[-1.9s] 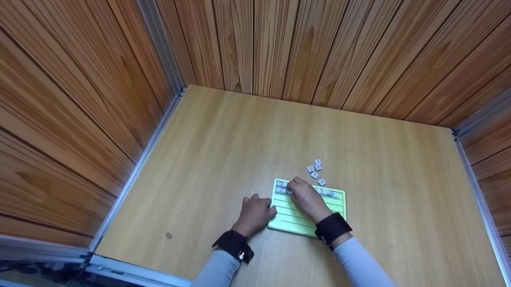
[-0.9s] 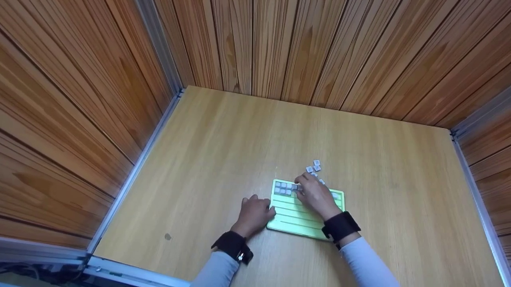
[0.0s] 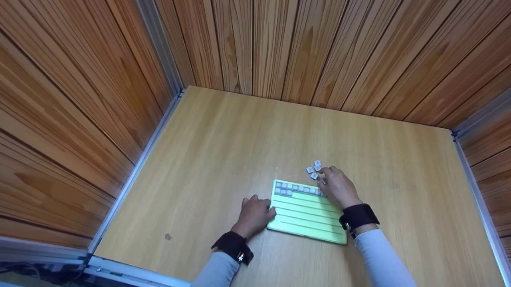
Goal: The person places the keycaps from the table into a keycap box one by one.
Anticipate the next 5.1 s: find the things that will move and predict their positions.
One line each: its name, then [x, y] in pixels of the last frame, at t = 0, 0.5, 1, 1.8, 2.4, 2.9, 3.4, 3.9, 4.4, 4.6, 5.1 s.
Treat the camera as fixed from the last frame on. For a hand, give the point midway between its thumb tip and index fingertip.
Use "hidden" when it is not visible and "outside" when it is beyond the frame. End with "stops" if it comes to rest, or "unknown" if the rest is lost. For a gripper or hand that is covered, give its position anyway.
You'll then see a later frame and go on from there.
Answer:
small white keycap: [322, 181] [322, 178] [325, 179] [326, 176] [321, 179] [316, 182] [306, 187] [296, 192] stops
right hand: [322, 179] [323, 183] [326, 180] [326, 176] [321, 180] [315, 183] [306, 189] [298, 194] stops

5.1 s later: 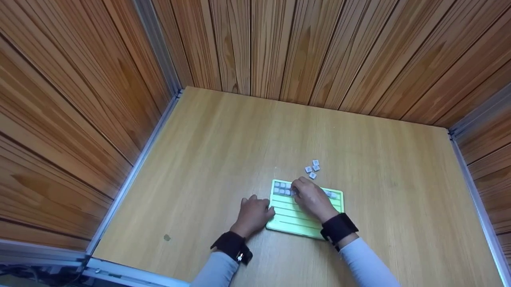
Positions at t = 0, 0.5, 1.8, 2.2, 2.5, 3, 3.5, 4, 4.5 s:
small white keycap: [312, 175] hidden [311, 175] [311, 175] [313, 175] [317, 176] [316, 180] [306, 187] [299, 193]
right hand: [298, 192] [307, 185] [313, 178] [313, 178] [314, 176] [317, 177] [314, 180] [308, 187] [303, 194]

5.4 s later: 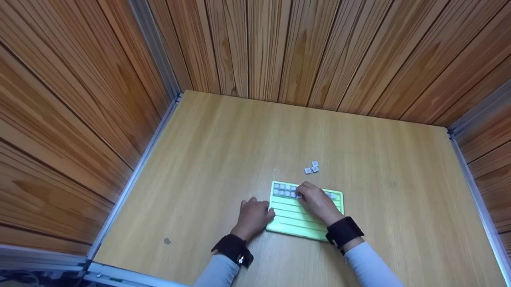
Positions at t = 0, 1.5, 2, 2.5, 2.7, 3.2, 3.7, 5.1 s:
right hand: [301, 197] [307, 177] [306, 172] [308, 173] [310, 175] [310, 170] [309, 172] [309, 180]

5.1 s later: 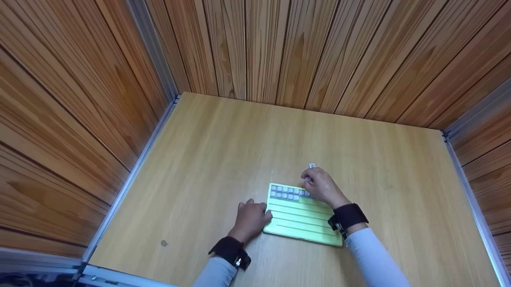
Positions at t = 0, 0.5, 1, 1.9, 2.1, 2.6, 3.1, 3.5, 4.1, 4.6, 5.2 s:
small white keycap: [307, 179] [305, 181] [305, 191] [302, 198] stops
right hand: [306, 182] [307, 184] [308, 191] [304, 200] [305, 200] [306, 196] [311, 184] [311, 175] [312, 174] [314, 172] [317, 171]

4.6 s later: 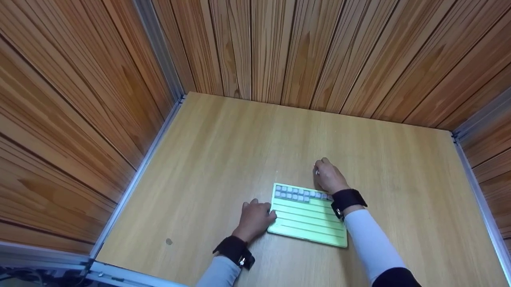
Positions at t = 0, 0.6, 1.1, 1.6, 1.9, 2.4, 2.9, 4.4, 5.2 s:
small white keycap: [317, 172] [320, 170] [321, 174] [322, 178] [319, 185] [315, 197] stops
right hand: [320, 172] [323, 172] [322, 175] [322, 180] [320, 185] [317, 199] [317, 201] [318, 182] [317, 170]

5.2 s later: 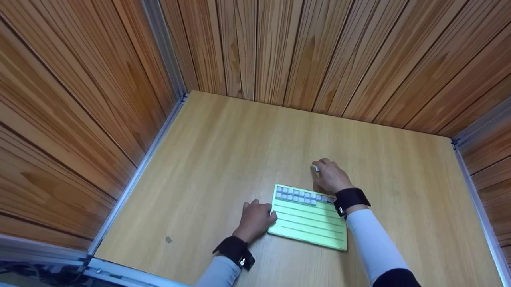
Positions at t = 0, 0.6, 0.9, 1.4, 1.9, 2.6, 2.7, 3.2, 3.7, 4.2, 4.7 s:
small white keycap: [316, 168] [318, 173] [322, 173] [326, 176] [325, 178] [324, 185] [324, 187] [322, 198] [320, 202] stops
right hand: [318, 172] [321, 174] [324, 176] [325, 177] [325, 181] [325, 188] [325, 190] [324, 199] [323, 204] stops

